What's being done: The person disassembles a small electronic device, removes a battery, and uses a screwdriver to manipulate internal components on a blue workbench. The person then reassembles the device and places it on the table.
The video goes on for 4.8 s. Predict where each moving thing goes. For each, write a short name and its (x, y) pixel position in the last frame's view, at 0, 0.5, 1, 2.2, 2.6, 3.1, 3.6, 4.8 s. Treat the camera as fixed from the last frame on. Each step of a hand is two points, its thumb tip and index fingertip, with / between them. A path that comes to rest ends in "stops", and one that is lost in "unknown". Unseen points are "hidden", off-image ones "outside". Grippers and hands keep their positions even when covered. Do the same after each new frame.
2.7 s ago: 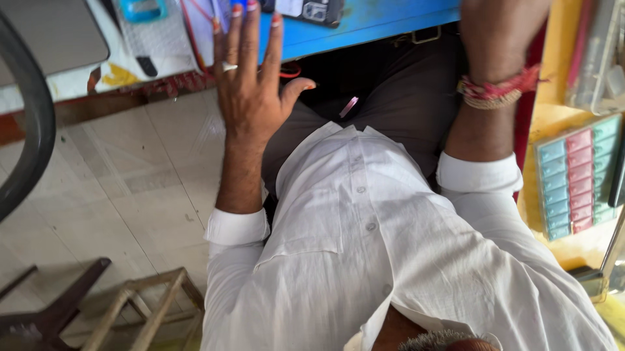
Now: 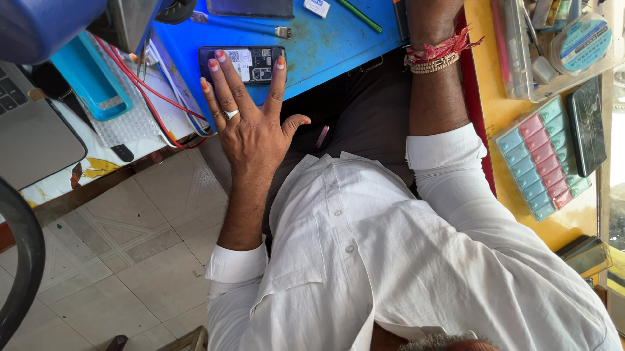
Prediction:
black phone with back cover off: (242, 65) (241, 64) (252, 60) (262, 75) stops
blue and black screwdriver: hidden hidden hidden hidden (305, 69) (300, 74) (291, 87) (276, 97)
left hand: (313, 117)/(281, 62) (311, 117)/(280, 62) (316, 118)/(277, 65) (262, 103)/(212, 87) (236, 117)/(237, 102) (236, 115)/(248, 108) (239, 114)/(252, 110) (245, 121)/(256, 110)

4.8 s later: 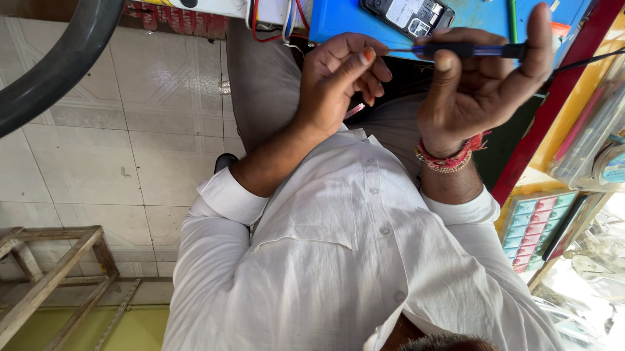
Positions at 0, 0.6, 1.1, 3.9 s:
black phone with back cover off: (407, 12) (402, 14) (396, 20) hidden
blue and black screwdriver: (461, 50) (470, 11) hidden hidden
left hand: (370, 54)/(382, 52) (422, 125)/(430, 67) (417, 103)/(416, 75) (404, 58)/(394, 34)
right hand: (445, 48)/(548, 23) (457, 15)/outside (391, 2)/outside outside

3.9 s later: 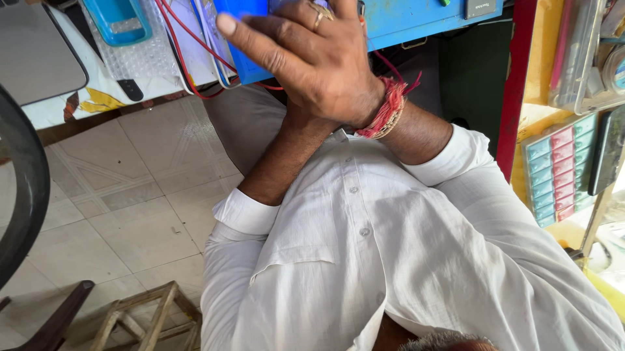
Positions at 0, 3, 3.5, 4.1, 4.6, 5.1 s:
blue and black screwdriver: hidden hidden hidden hidden outside (399, 35)
left hand: (344, 48)/(324, 32) (366, 73)/(348, 37) (363, 73)/(349, 38) (364, 74)/(353, 30) (364, 88)/(348, 46) (314, 64)/(335, 47)

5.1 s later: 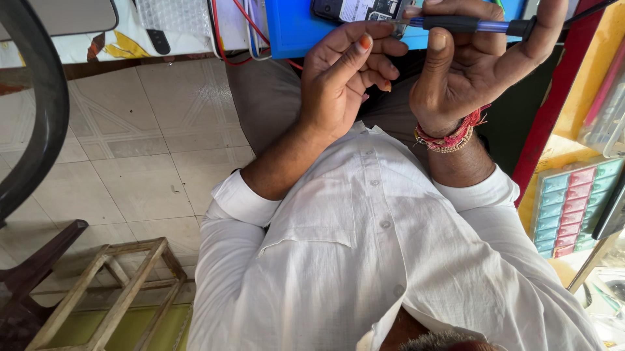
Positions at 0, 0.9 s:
blue and black screwdriver: (461, 24) (446, 34)
right hand: (436, 27)/(559, 2) (423, 35)/(530, 10)

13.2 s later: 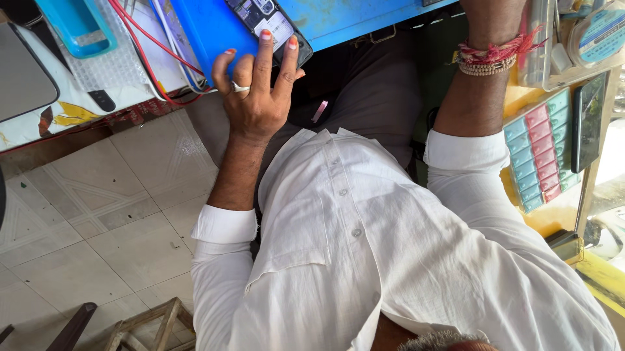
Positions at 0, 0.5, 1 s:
black phone with back cover off: (270, 25) (291, 45) (290, 42)

